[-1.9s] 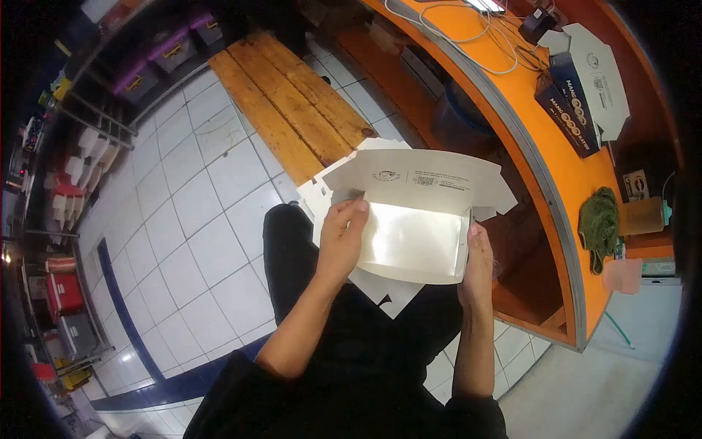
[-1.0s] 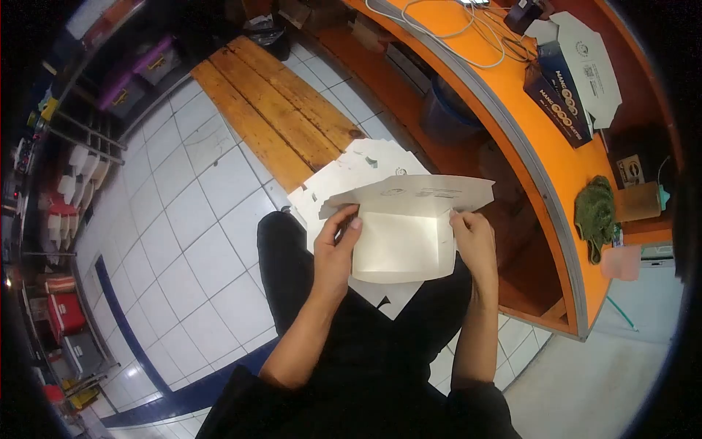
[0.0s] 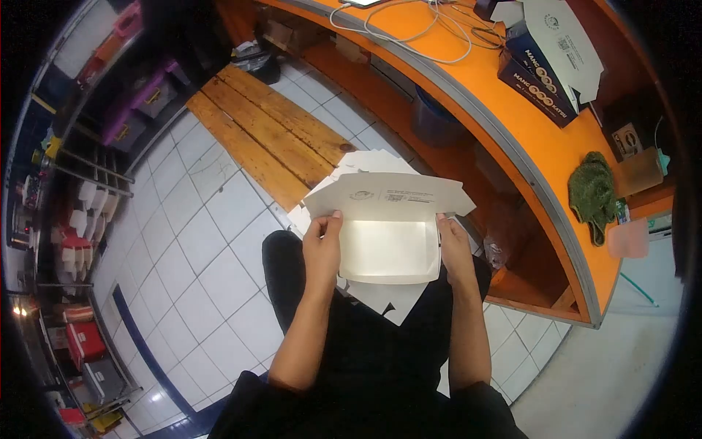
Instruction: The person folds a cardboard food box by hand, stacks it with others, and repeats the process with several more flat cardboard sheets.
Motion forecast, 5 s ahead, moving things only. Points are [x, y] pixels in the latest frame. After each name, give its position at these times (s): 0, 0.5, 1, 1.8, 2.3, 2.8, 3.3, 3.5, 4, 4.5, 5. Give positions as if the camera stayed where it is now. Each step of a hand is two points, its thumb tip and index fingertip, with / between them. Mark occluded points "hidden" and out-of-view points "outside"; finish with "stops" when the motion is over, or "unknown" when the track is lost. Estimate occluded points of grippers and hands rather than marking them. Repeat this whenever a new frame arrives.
blue and white cardboard food box: [554, 53] [554, 53] [564, 34] [394, 241] [391, 222] [385, 229] [379, 237] [382, 236] stops
left hand: [337, 213]/[341, 223] [350, 253]/[341, 241] [292, 261]/[297, 251] [335, 227]/[329, 211] [336, 224]/[332, 216] [319, 224]/[332, 215] [323, 227]/[333, 219] [330, 226]/[335, 220] [328, 212]/[333, 222] [327, 217]/[332, 221] [291, 238]/[296, 238]
right hand: [439, 215]/[428, 224] [533, 205]/[524, 214] [576, 84]/[572, 70] [423, 339]/[535, 263] [452, 224]/[442, 209] [442, 228]/[438, 212] [442, 225]/[427, 222] [440, 225]/[428, 225] [432, 203]/[428, 218] [443, 204]/[439, 216] [581, 175]/[575, 137]

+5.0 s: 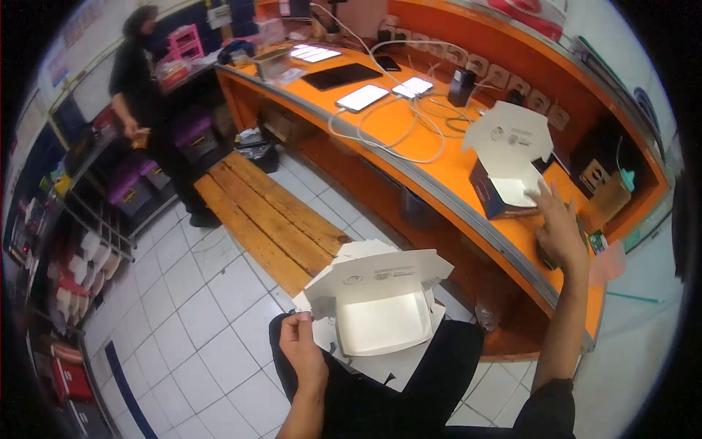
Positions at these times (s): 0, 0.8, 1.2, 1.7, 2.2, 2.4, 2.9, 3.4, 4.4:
blue and white cardboard food box: [509, 167] [374, 273] [408, 310] [391, 302] [389, 316] [387, 319] [390, 311] [386, 290] hidden
left hand: [304, 316]/[309, 316] [299, 314]/[296, 283] [344, 326]/[325, 291] [336, 310]/[332, 298] [330, 310]/[336, 305] [334, 305]/[339, 305] [326, 308]/[334, 307] [358, 322]/[330, 300] [332, 302]/[325, 297]
right hand: [543, 230]/[533, 200] [392, 375]/[423, 325] [462, 286]/[448, 275] [440, 288]/[427, 285] [435, 288]/[423, 281] [430, 286]/[422, 288] [433, 276]/[427, 278] [415, 315]/[427, 299] [430, 324]/[438, 319]

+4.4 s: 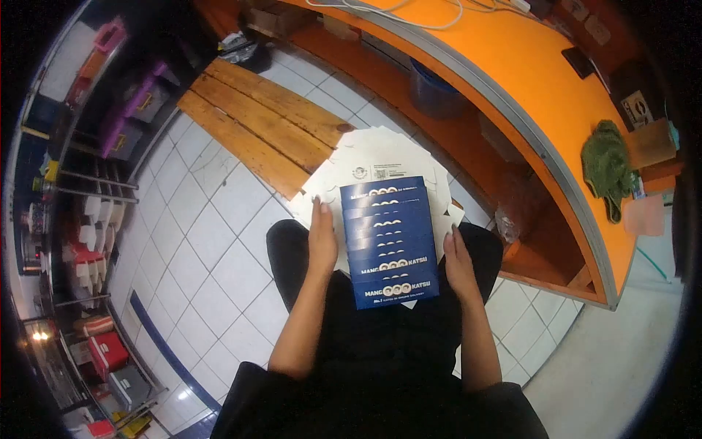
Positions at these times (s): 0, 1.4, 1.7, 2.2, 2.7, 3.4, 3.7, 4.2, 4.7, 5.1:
stack of nested blue food boxes: [388, 239] [378, 220] [385, 220] [389, 222] [396, 224] [401, 218] [402, 219] [408, 233] [399, 237] [429, 238]
left hand: [327, 207]/[321, 199] [351, 267]/[336, 256] [350, 273]/[343, 259] [342, 265]/[340, 255] [345, 259]/[349, 249] [355, 238]/[351, 247] [333, 248]/[348, 249] [362, 195]/[351, 188] [314, 207]/[301, 196] [356, 248]/[347, 235]
right hand: [447, 235]/[456, 227] [343, 257]/[340, 249] [342, 260]/[342, 253] [427, 215]/[427, 198] [421, 232]/[428, 221] [413, 269]/[424, 257] [399, 286]/[437, 256] [398, 317]/[438, 271] [454, 288]/[452, 264] [469, 289]/[457, 270]

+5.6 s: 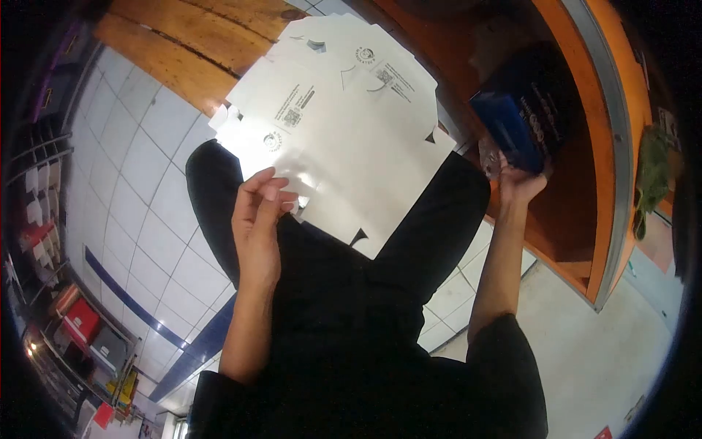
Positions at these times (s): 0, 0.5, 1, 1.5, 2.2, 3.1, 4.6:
stack of nested blue food boxes: [524, 115] [506, 73] [513, 76] stops
foldable blue and white cardboard box sheet: [346, 148] [346, 148] [346, 148] [346, 148] [343, 122] [346, 127] [367, 198]
left hand: [269, 187]/[273, 171] [297, 179]/[293, 166] [305, 171]/[301, 159] [195, 340]/[446, 273] [265, 235]/[282, 231] [283, 234]/[275, 234] [360, 334]/[381, 336]
right hand: [548, 156]/[535, 140] [514, 69]/[508, 65] [497, 54]/[492, 51] [492, 78]/[493, 74] [324, 228]/[332, 197] [367, 218]/[367, 213] [447, 239]/[391, 205]

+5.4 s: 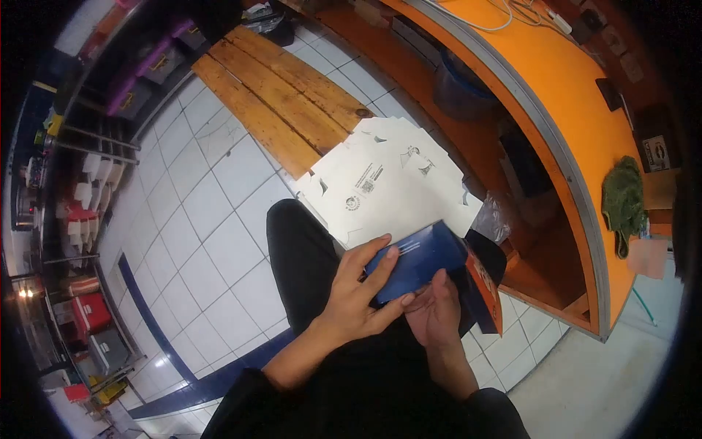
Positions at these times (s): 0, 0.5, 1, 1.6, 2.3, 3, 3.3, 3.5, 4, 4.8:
foldable blue and white cardboard box sheet: [428, 266] [416, 273] [420, 253] [409, 236] [410, 244] [417, 212] [470, 165] [602, 72] [624, 91] [615, 94]
foldable blue and white cardboard box sheet: [389, 189] [389, 189] [389, 189] [389, 189] [389, 189] [389, 189] [389, 189] [389, 189] [405, 211] [401, 211]
left hand: [406, 290]/[411, 251] [403, 334]/[397, 241] [371, 288]/[385, 269] [349, 290]/[353, 286] [362, 284]/[358, 274] [391, 285]/[391, 279] [398, 315]/[392, 310] [402, 307]/[392, 288] [391, 303]/[386, 285] [354, 273]/[355, 266]
right hand: [445, 267]/[414, 250] [438, 275]/[422, 257] [391, 311]/[389, 264] [409, 281]/[411, 279] [417, 295]/[425, 290] [432, 286]/[429, 278] [470, 295]/[470, 281] [607, 195]/[614, 175] [629, 151]/[629, 128] [408, 262]/[413, 260]

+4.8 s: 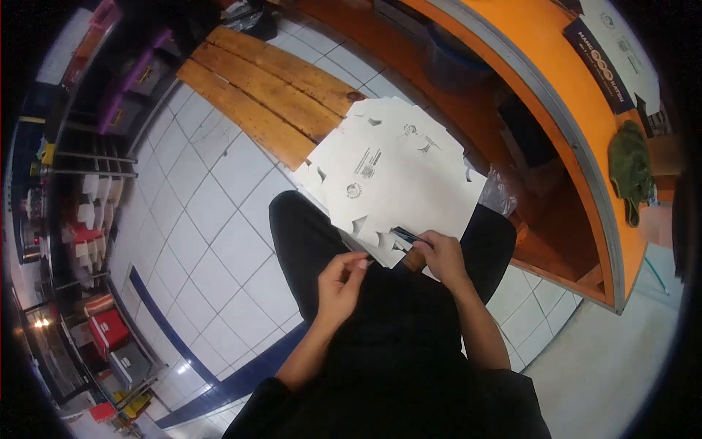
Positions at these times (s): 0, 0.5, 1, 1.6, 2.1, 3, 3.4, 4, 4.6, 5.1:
foldable blue and white cardboard box sheet: [404, 192] [389, 213] [425, 244] [424, 257] [442, 245] [423, 272] [411, 278] [409, 251] [414, 247] [421, 236]
left hand: [361, 261]/[361, 254] [362, 248]/[358, 236] [393, 262]/[404, 246] [418, 327]/[434, 318] [405, 277]/[422, 249] [392, 330]/[383, 218] [401, 342]/[373, 223] [367, 285]/[365, 216] [362, 301]/[374, 286] [370, 274]/[370, 272]
right hand: [415, 244]/[421, 241] [427, 252]/[428, 255] [404, 273]/[403, 252] [467, 226]/[438, 217] [471, 245]/[440, 228] [438, 285]/[411, 259] [432, 284]/[401, 270] [396, 338]/[392, 265] [411, 304]/[403, 295] [413, 274]/[416, 276]

